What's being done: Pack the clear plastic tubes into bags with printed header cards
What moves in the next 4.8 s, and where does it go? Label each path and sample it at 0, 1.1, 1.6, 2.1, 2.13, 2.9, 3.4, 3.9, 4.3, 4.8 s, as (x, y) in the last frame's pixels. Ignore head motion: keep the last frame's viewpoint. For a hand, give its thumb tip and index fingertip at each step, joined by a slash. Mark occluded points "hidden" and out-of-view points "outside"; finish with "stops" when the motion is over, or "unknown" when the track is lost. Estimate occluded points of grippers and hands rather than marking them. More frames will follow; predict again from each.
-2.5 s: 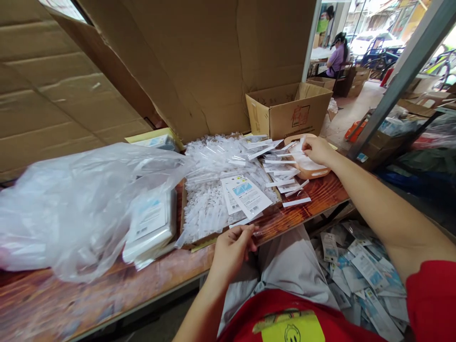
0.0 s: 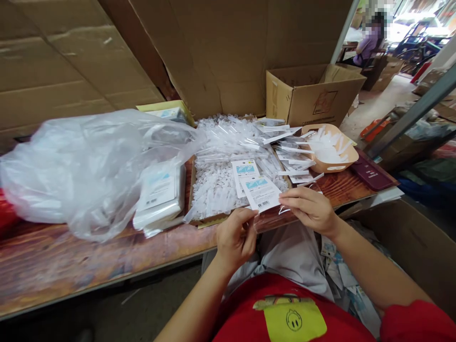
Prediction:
clear bag of tubes with printed card: (262, 193) (263, 204) (265, 205) (265, 205) (265, 204) (266, 203) (265, 202) (261, 202) (260, 202) (277, 199)
left hand: (253, 219)/(258, 215) (262, 236)/(259, 237) (263, 234)/(258, 233) (263, 229)/(256, 233) (263, 229)/(256, 234) (265, 226)/(252, 236) (264, 226)/(249, 236) (262, 224)/(246, 234) (261, 224)/(248, 233) (268, 224)/(257, 199)
right hand: (290, 207)/(276, 204) (284, 225)/(284, 225) (283, 224)/(288, 227) (282, 223)/(290, 226) (282, 222)/(290, 226) (284, 219)/(292, 226) (283, 216)/(292, 221) (274, 227)/(268, 220) (273, 220)/(259, 212) (286, 209)/(274, 200)

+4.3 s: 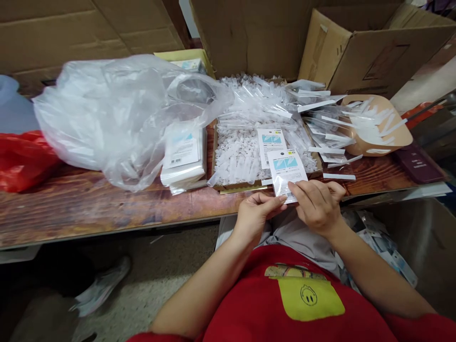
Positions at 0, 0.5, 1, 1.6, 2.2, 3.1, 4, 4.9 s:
clear bag of tubes with printed card: (288, 175) (318, 172) (317, 198) (292, 263) (313, 194) (406, 262) hidden hidden
clear bag of tubes with printed card: (271, 147) (271, 147) (271, 147) (271, 147) (271, 147) (271, 147) (275, 155) (277, 156)
white adhesive backing strip: hidden (286, 179) (286, 179) (286, 179) (286, 179) (286, 179) (279, 187) (381, 123)
left hand: (289, 197)/(271, 205) (308, 197)/(297, 168) (306, 196)/(291, 200) (321, 250)/(302, 245) (311, 197)/(309, 190) (261, 182)/(257, 190) (284, 182)/(273, 199) (281, 183)/(273, 199)
right hand: (297, 195)/(284, 186) (325, 185)/(317, 172) (321, 197)/(313, 190) (325, 311)/(305, 291) (322, 188)/(319, 188) (402, 247)/(403, 230) (285, 189)/(285, 193) (373, 118)/(382, 119)

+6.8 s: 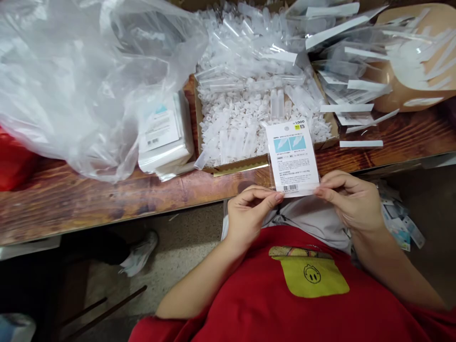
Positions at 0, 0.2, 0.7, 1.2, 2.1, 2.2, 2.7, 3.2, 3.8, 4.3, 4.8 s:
clear bag of tubes with printed card: (293, 157) (292, 157) (290, 158) (290, 157) (284, 155) (283, 155) (342, 158) outside outside outside outside
left hand: (281, 197)/(276, 197) (282, 195)/(275, 197) (284, 193)/(271, 201) (284, 190)/(267, 200) (282, 189)/(265, 198) (282, 190)/(265, 199) (382, 232)/(351, 224) (453, 240)/(436, 223) outside (445, 246)/(446, 236) outside
right hand: (312, 191)/(321, 191) (310, 189)/(320, 192) (308, 186)/(320, 188) (308, 180)/(327, 188) (294, 183)/(288, 174) (295, 182)/(287, 173) (354, 187)/(348, 162) outside outside outside outside

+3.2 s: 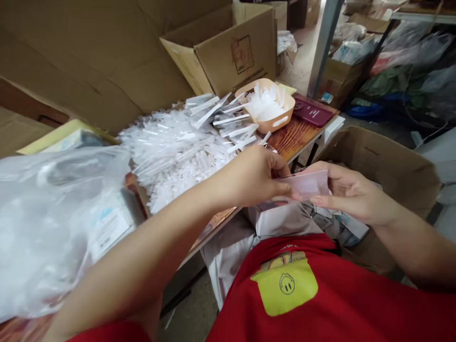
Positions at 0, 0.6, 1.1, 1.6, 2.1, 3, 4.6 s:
clear bag of tubes with printed card: (299, 186) (293, 199) (310, 192) (332, 187) (338, 176) hidden hidden
clear bag of tubes with printed card: hidden hidden hidden hidden hidden (248, 142) (263, 167)
white adhesive backing strip: (264, 158) (264, 158) (264, 158) (264, 158) (264, 158) (258, 160) (262, 102)
left hand: (296, 195)/(287, 190) (330, 206)/(321, 189) (310, 197)/(308, 192) (327, 194)/(314, 190) (314, 183)/(315, 188) (252, 169)/(256, 176) (250, 183)/(253, 188)
right hand: (311, 201)/(298, 181) (327, 198)/(313, 203) (324, 203)/(322, 173) (339, 199)/(330, 176) (353, 190)/(355, 198) (263, 159)/(263, 164) (247, 94)/(263, 95)

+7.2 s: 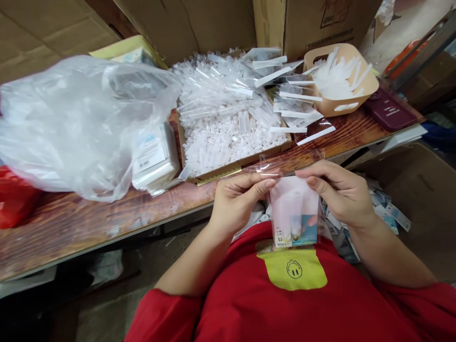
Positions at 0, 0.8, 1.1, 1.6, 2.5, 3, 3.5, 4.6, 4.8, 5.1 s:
clear bag of tubes with printed card: (295, 212) (264, 150) (272, 163) (272, 162) (270, 160) (269, 159) (270, 159) (314, 217) (344, 187) (360, 206)
left hand: (279, 181)/(275, 176) (248, 166)/(257, 154) (269, 199)/(267, 192) (268, 195)/(264, 192) (269, 186)/(256, 194) (269, 186)/(256, 195) (277, 196)/(259, 189) (340, 223)/(323, 211) (347, 195)/(339, 179) (362, 205)/(361, 200)
right hand: (307, 180)/(295, 176) (280, 160)/(285, 158) (290, 191)/(295, 187) (289, 188)/(295, 189) (283, 182)/(293, 186) (279, 196)/(268, 188) (281, 178)/(269, 165) (345, 256)/(320, 251) (350, 254)/(347, 214) (373, 191)/(369, 200)

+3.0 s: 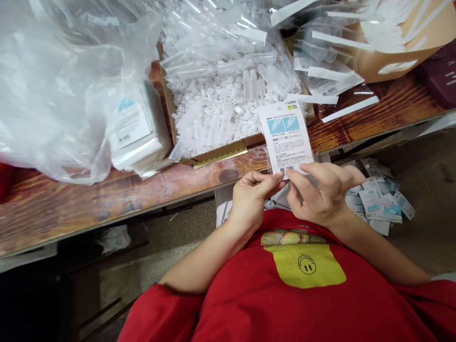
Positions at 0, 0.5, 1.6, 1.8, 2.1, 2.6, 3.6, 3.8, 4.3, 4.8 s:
clear bag of tubes with printed card: (286, 139) (293, 139) (384, 241) (421, 191) (415, 212) (439, 214) hidden hidden hidden hidden
left hand: (286, 175)/(267, 184) (303, 193)/(274, 180) unknown
right hand: (293, 186)/(283, 176) (300, 166)/(290, 147) (426, 301)/(391, 295) (411, 283)/(436, 239) (445, 195)/(426, 203) outside (369, 163)/(358, 164) (358, 177)/(354, 171) (337, 165)/(345, 169) (356, 176)/(366, 182)

